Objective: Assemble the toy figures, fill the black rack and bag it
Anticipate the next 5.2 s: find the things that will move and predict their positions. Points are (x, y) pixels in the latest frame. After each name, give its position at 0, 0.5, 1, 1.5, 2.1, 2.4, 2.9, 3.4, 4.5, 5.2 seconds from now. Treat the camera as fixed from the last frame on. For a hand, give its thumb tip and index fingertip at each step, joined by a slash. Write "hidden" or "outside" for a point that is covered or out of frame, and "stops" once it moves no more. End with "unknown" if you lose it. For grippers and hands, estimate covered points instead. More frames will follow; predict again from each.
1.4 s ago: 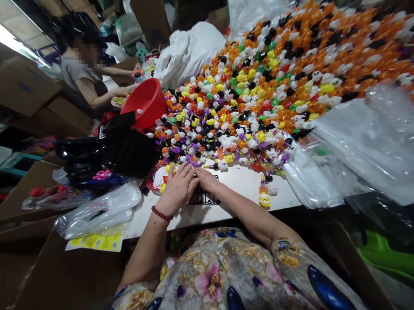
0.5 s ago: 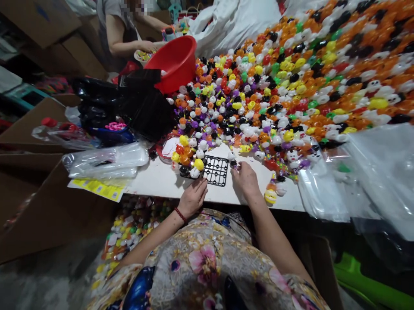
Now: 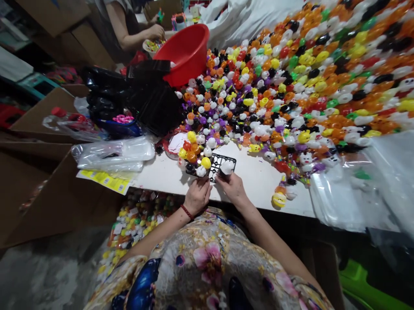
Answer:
black grid rack: (219, 167) (223, 165) (224, 165) (225, 166) (224, 166) (222, 167) (220, 171) (225, 165) (222, 170) (227, 165)
white and black toy figure: (227, 168) (210, 177) (210, 175) (210, 175) (210, 175) (210, 175) (210, 175) hidden hidden hidden
yellow and orange toy figure: (279, 199) (279, 199) (270, 193) (261, 187) (261, 180) (261, 180) (261, 180) (261, 180) hidden (217, 161)
left hand: (210, 188)/(213, 180) (207, 189)/(213, 183) (209, 188)/(215, 176) (211, 186)/(216, 177) (211, 185)/(215, 176) (209, 186)/(215, 177) (195, 189)/(201, 186) (215, 181)/(221, 162) (215, 176)/(222, 165) (214, 176)/(222, 159)
right hand: (216, 177)/(218, 176) (210, 180)/(207, 178) (270, 191)/(263, 181) (269, 180)/(265, 178) (282, 153)/(281, 156) (279, 151)/(276, 151) (223, 164)/(219, 160) (215, 161)/(207, 158) unknown

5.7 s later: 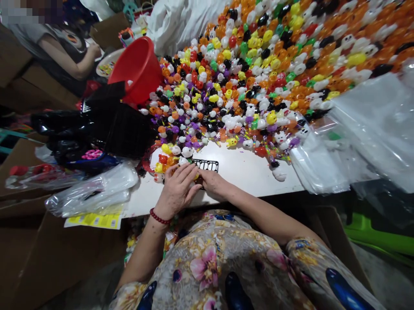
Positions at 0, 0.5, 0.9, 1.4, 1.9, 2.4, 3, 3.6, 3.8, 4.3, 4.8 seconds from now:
black grid rack: (206, 167) (204, 174) (206, 175) (207, 176) (206, 175) (205, 175) (206, 180) (206, 175) (206, 175) (205, 174) (204, 180)
white ghost toy figure: (279, 173) (279, 173) (277, 173) (247, 158) (247, 154) (247, 154) (247, 154) (247, 154) (243, 156) (220, 147) (197, 157)
purple toy figure: hidden hidden hidden hidden hidden (236, 142) (196, 167) hidden hidden hidden hidden
left hand: (198, 184)/(202, 167) (198, 184)/(203, 169) (201, 186)/(206, 174) (198, 182)/(200, 168) (197, 180)/(199, 165) (189, 177)/(194, 162) (190, 176)/(195, 160) (193, 175)/(198, 163) stops
right hand: (198, 179)/(193, 178) (207, 177)/(202, 173) (281, 176)/(273, 167) (260, 164)/(252, 157) (251, 150)/(246, 148) (236, 145)/(234, 143) (197, 162)/(191, 158) (224, 163)/(218, 160) (258, 161)/(253, 159) (218, 166)/(218, 164) (200, 170)/(196, 166)

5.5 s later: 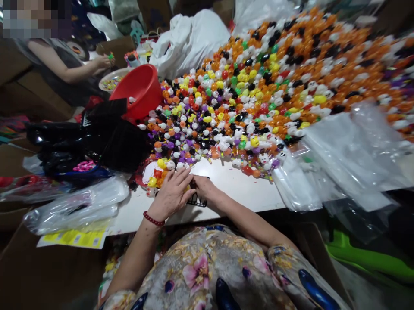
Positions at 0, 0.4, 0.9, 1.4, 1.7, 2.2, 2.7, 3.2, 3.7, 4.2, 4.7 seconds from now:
black grid rack: (197, 197) (199, 191) (200, 191) (200, 192) (199, 195) (199, 190) (200, 190) (199, 193) (199, 193) (199, 191) (199, 185)
white-headed toy figure: hidden hidden hidden hidden hidden (224, 146) (220, 151) (195, 167) (191, 165) (186, 164) (186, 164)
left hand: (193, 189)/(195, 176) (194, 190)/(196, 177) (193, 190)/(195, 177) (189, 187)/(196, 174) (191, 186)/(194, 175) (190, 184)/(193, 176) (191, 185)/(193, 176) (191, 184)/(193, 174) (191, 182)/(197, 167) (201, 227)/(211, 215) (199, 209)/(202, 197)
right hand: (192, 185)/(188, 183) (238, 161)/(234, 162) (254, 155)/(251, 151) (197, 170)/(194, 165) (189, 167)/(183, 167) (213, 160)/(210, 157) (217, 160)/(216, 158) (194, 175)/(191, 171) (195, 177)/(189, 176) (208, 162)/(209, 160) (227, 150)/(227, 150)

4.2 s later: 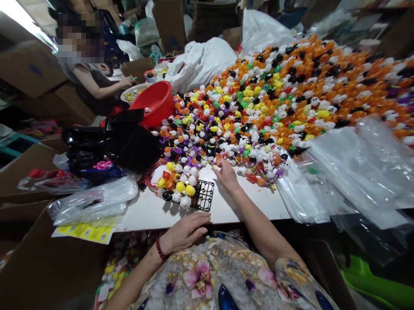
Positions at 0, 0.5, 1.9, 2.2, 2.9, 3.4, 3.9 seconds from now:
black grid rack: (202, 195) (203, 190) (203, 185) (203, 187) (200, 189) (203, 186) (204, 189)
white and purple toy figure: hidden hidden hidden hidden (207, 184) (200, 190) (199, 190)
left hand: (203, 230)/(212, 219) (201, 214)/(205, 202) (199, 213)/(203, 201) (198, 213)/(202, 202) (198, 205)/(198, 204) (199, 202)/(199, 193) (201, 203)/(200, 196)
right hand: (212, 169)/(213, 167) (230, 158)/(230, 158) (201, 202)/(197, 202) (227, 175)/(223, 171) (201, 191)/(202, 189) (201, 195)/(199, 196) (208, 193)/(204, 188)

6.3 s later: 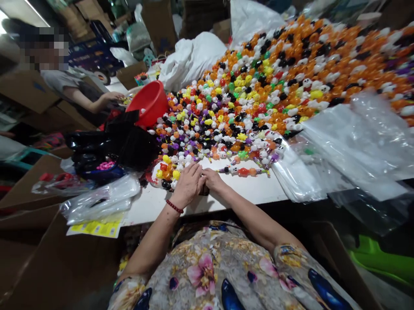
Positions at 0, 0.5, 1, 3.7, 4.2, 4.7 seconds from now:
black grid rack: (204, 188) (203, 181) (202, 185) (204, 178) stops
white and black toy figure: (230, 171) (225, 175) (201, 159) (197, 170) stops
red and orange toy figure: (245, 172) (245, 172) (245, 172) (246, 175) (220, 178) (213, 171)

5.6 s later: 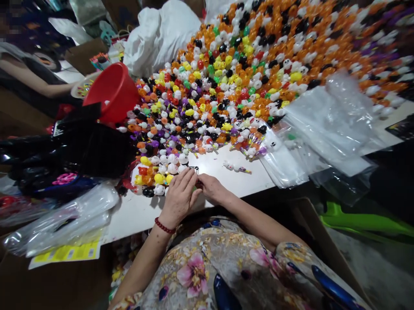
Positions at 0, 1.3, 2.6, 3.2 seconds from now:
white-headed toy figure: (230, 166) (199, 163) hidden hidden
white and purple toy figure: (261, 151) (261, 151) (263, 145) (204, 157)
right hand: (197, 184)/(194, 182) (194, 174)/(193, 174) (255, 150)/(256, 154) (195, 165)/(196, 164)

